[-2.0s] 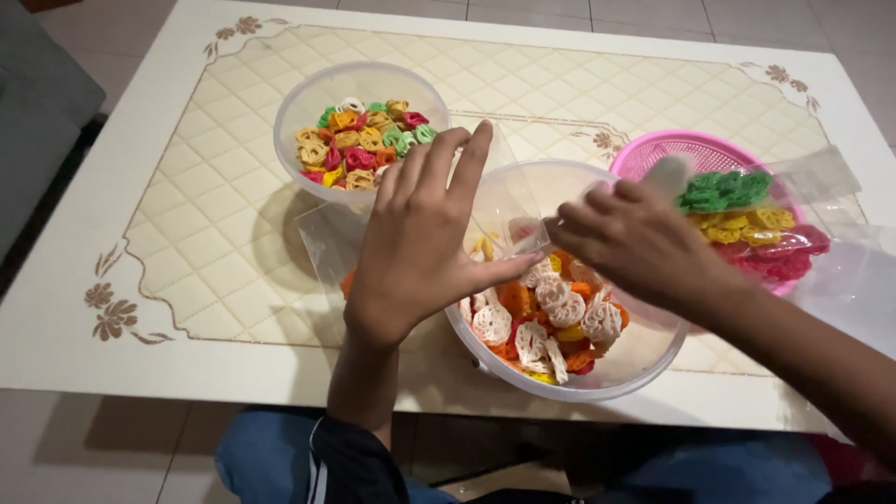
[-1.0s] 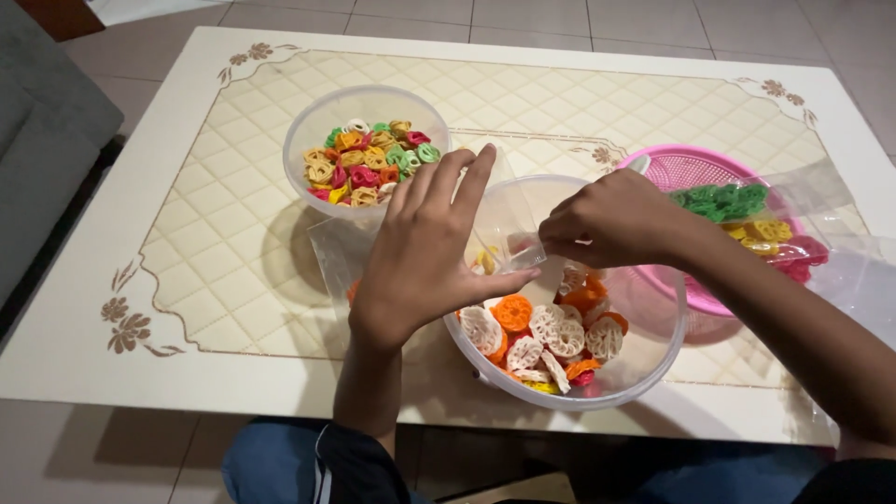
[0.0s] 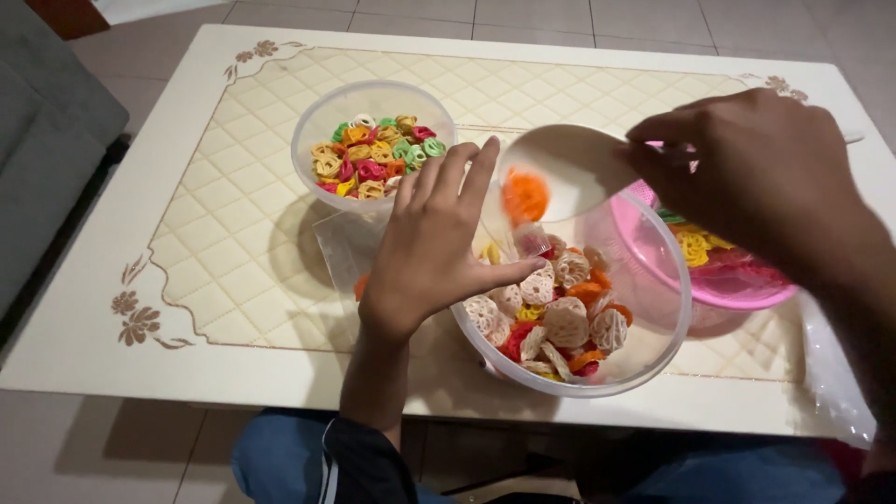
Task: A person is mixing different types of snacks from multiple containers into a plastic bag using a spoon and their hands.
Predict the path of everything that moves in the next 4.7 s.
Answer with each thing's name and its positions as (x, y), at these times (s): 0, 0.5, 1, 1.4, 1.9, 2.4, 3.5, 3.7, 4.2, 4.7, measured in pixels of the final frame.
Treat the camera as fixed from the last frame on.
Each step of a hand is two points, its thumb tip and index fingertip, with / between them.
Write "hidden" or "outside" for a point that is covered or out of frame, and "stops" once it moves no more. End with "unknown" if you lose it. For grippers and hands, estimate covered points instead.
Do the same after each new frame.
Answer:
white plastic spoon: (609, 164) (590, 264) (592, 260) (637, 207) (658, 168) (583, 281) (631, 203) (589, 275) stops
clear plastic bag with orange crackers: (498, 221) (505, 219) (501, 218) (500, 219) (498, 217) (501, 219) (481, 186) (489, 186) (466, 192) (606, 132)
orange lattice cracker: hidden (579, 288) (572, 309) (579, 228) (484, 225) (482, 227) hidden hidden hidden hidden
orange lattice cracker: hidden hidden hidden (553, 316) (553, 316) (556, 317) (472, 200) hidden hidden hidden
left hand: (545, 266)/(495, 141) (544, 268)/(497, 143) (543, 269)/(498, 142) (543, 264)/(498, 147) (542, 263)/(497, 146) (541, 264)/(499, 147) (553, 206)/(461, 89) (559, 205)/(445, 91) (546, 227)/(370, 113) (550, 195)/(556, 156)
right hand: (641, 153)/(660, 175) (641, 245)/(611, 239) (610, 237)/(615, 248) (660, 193)/(651, 187) (694, 147)/(688, 150) (597, 260)/(604, 267) (656, 183)/(664, 192) (520, 303)/(510, 246) (500, 274)/(496, 286) (675, 166)/(648, 180)

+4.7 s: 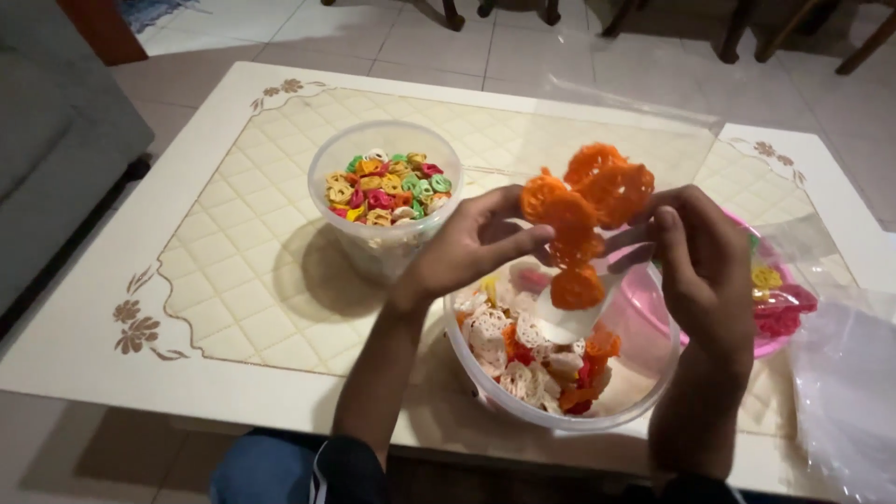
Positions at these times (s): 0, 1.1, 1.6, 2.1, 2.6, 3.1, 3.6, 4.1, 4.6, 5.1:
clear plastic bag with orange crackers: (595, 182) (595, 188) (586, 196) (598, 205) (587, 212) (595, 219) (597, 219) (600, 216) stops
left hand: (543, 234)/(551, 201) (565, 262)/(567, 221) (566, 264)/(574, 228) (580, 287)/(582, 238) (570, 273)/(566, 248) (574, 279)/(565, 257) (574, 284)/(584, 240) (578, 281)/(577, 247) (579, 279)/(574, 254) (573, 275)/(576, 235)
right hand: (655, 215)/(632, 227) (589, 260)/(581, 265) (592, 259)/(595, 287) (590, 274)/(609, 229) (584, 280)/(578, 237) (578, 291)/(575, 265) (589, 281)/(573, 240) (589, 271)/(593, 290) (591, 286)/(585, 262) (597, 272)/(572, 257)

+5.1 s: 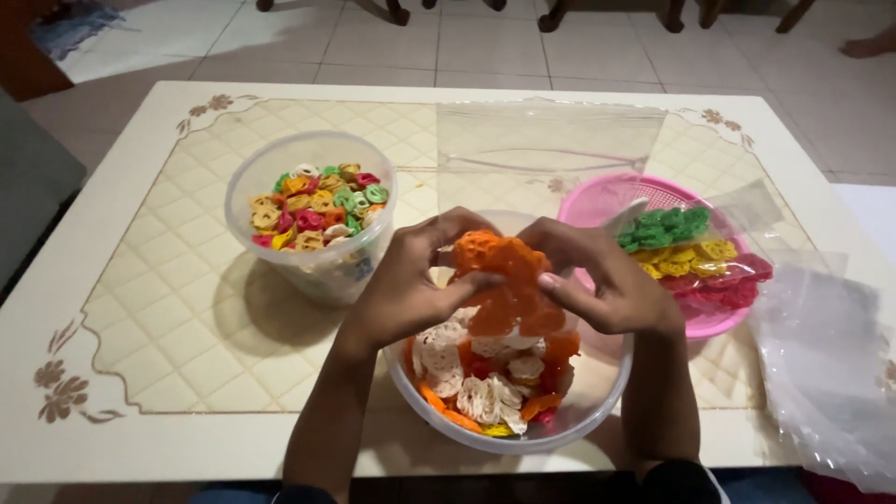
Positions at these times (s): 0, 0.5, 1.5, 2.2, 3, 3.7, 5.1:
clear plastic bag with orange crackers: (529, 213) (522, 210) (548, 181) (518, 180) (498, 176) (493, 173) (519, 190)
left hand: (505, 284)/(504, 240) (507, 286)/(481, 258) (511, 291)/(507, 271) (493, 280)/(497, 226) (483, 265)/(492, 236) (482, 266)/(488, 231) (503, 275)/(510, 217)
right hand: (525, 281)/(501, 265) (528, 278)/(511, 269) (523, 298)/(543, 290) (537, 268)/(536, 276) (527, 255)/(535, 275) (523, 268)/(540, 266) (528, 261)/(537, 276)

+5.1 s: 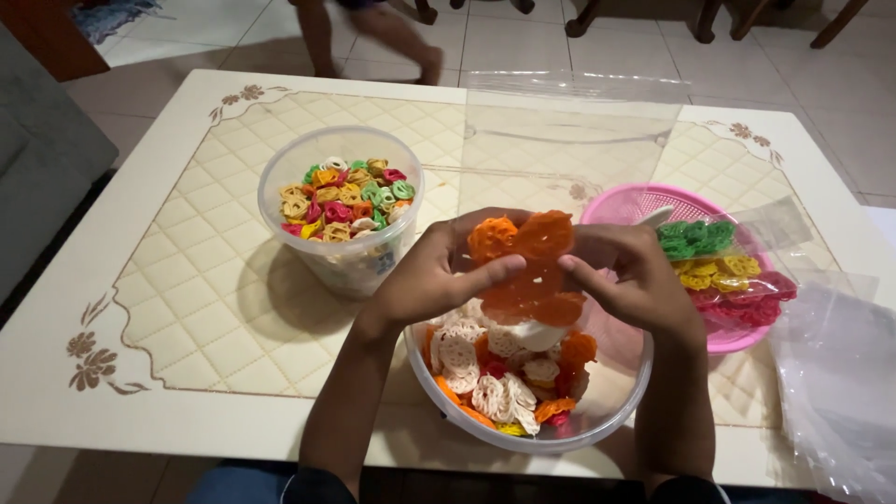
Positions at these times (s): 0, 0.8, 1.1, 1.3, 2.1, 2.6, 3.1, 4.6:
clear plastic bag with orange crackers: (549, 196) (572, 191) (569, 171) (572, 170) (559, 174) (556, 179) (548, 176) (566, 197)
left hand: (530, 278)/(538, 222) (536, 301)/(531, 251) (530, 267)/(519, 235) (529, 263)/(516, 238) (516, 247)/(516, 223) (518, 267)/(522, 228) (518, 275)/(522, 210) (531, 277)/(529, 241)
right hand: (553, 266)/(561, 281) (589, 244)/(585, 245) (572, 254)/(553, 229) (562, 260)/(547, 246) (560, 267)/(556, 265) (549, 262)/(544, 240) (547, 269)/(550, 247) (550, 277)/(546, 240)

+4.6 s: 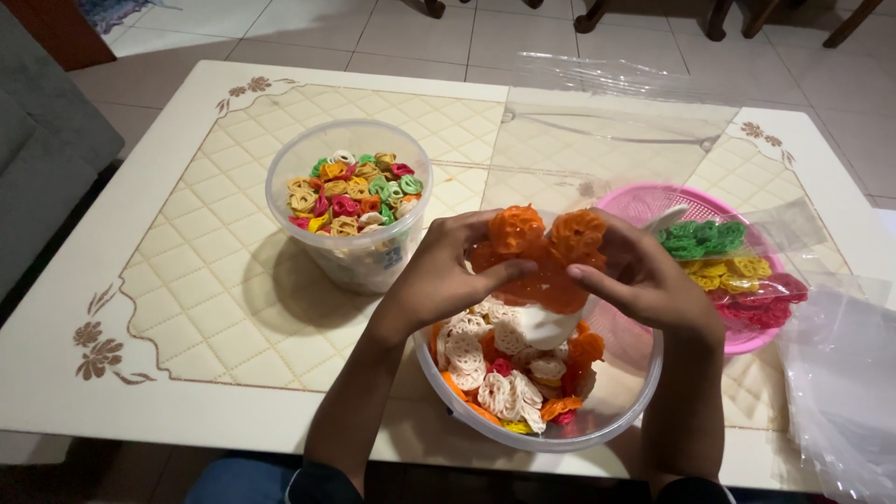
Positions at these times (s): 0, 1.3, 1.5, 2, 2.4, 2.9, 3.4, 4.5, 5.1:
clear plastic bag with orange crackers: (577, 193) (573, 196) (579, 197) (580, 188) (577, 215) (580, 218) (579, 219) (603, 191) (602, 154)
left hand: (540, 273)/(539, 236) (549, 292)/(544, 267) (548, 287)/(544, 260) (540, 277)/(538, 250) (532, 282)/(519, 269) (537, 279)/(510, 277) (539, 276)/(511, 279) (547, 285)/(540, 262) (539, 277)/(543, 272)
right hand: (559, 273)/(556, 236) (567, 284)/(556, 256) (567, 298)/(550, 262) (553, 284)/(552, 278) (548, 301)/(554, 292) (545, 302)/(543, 291) (543, 298)/(546, 289) (562, 295)/(565, 287) (576, 270)/(565, 259)

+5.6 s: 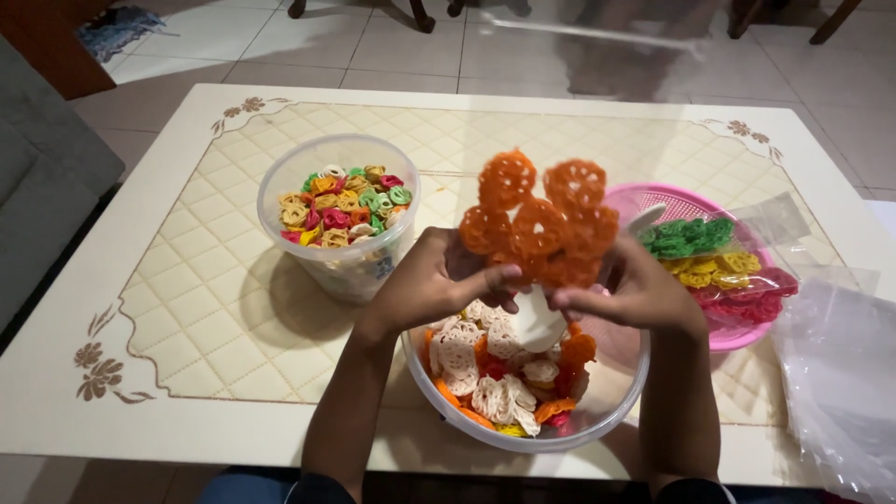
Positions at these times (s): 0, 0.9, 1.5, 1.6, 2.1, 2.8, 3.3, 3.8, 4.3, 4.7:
white plastic spoon: (543, 316) (543, 316) (543, 316) (543, 316) (543, 316) (566, 284) (572, 292) (529, 304) (604, 289) (604, 287)
clear plastic bag with orange crackers: (560, 154) (539, 169) (520, 178) (510, 172) (416, 315) (284, 292) (422, 254) (458, 253) (468, 255) (466, 254)
left hand: (527, 277)/(528, 270) (514, 256)/(514, 226) (499, 238)/(516, 202) (487, 229)/(503, 186) (406, 312)/(480, 191) (373, 344)/(231, 206) (462, 301)/(361, 183) (489, 316)/(400, 191) (500, 313)/(421, 189) (497, 317)/(417, 191)
right hand: (542, 299)/(554, 297) (546, 249)/(538, 229) (549, 254)/(552, 251) (544, 263)/(548, 257) (542, 372)/(506, 331) (616, 231)/(622, 224) (587, 290)/(598, 266) (526, 342)/(539, 283) (616, 243)/(643, 226) (618, 242)/(646, 227)

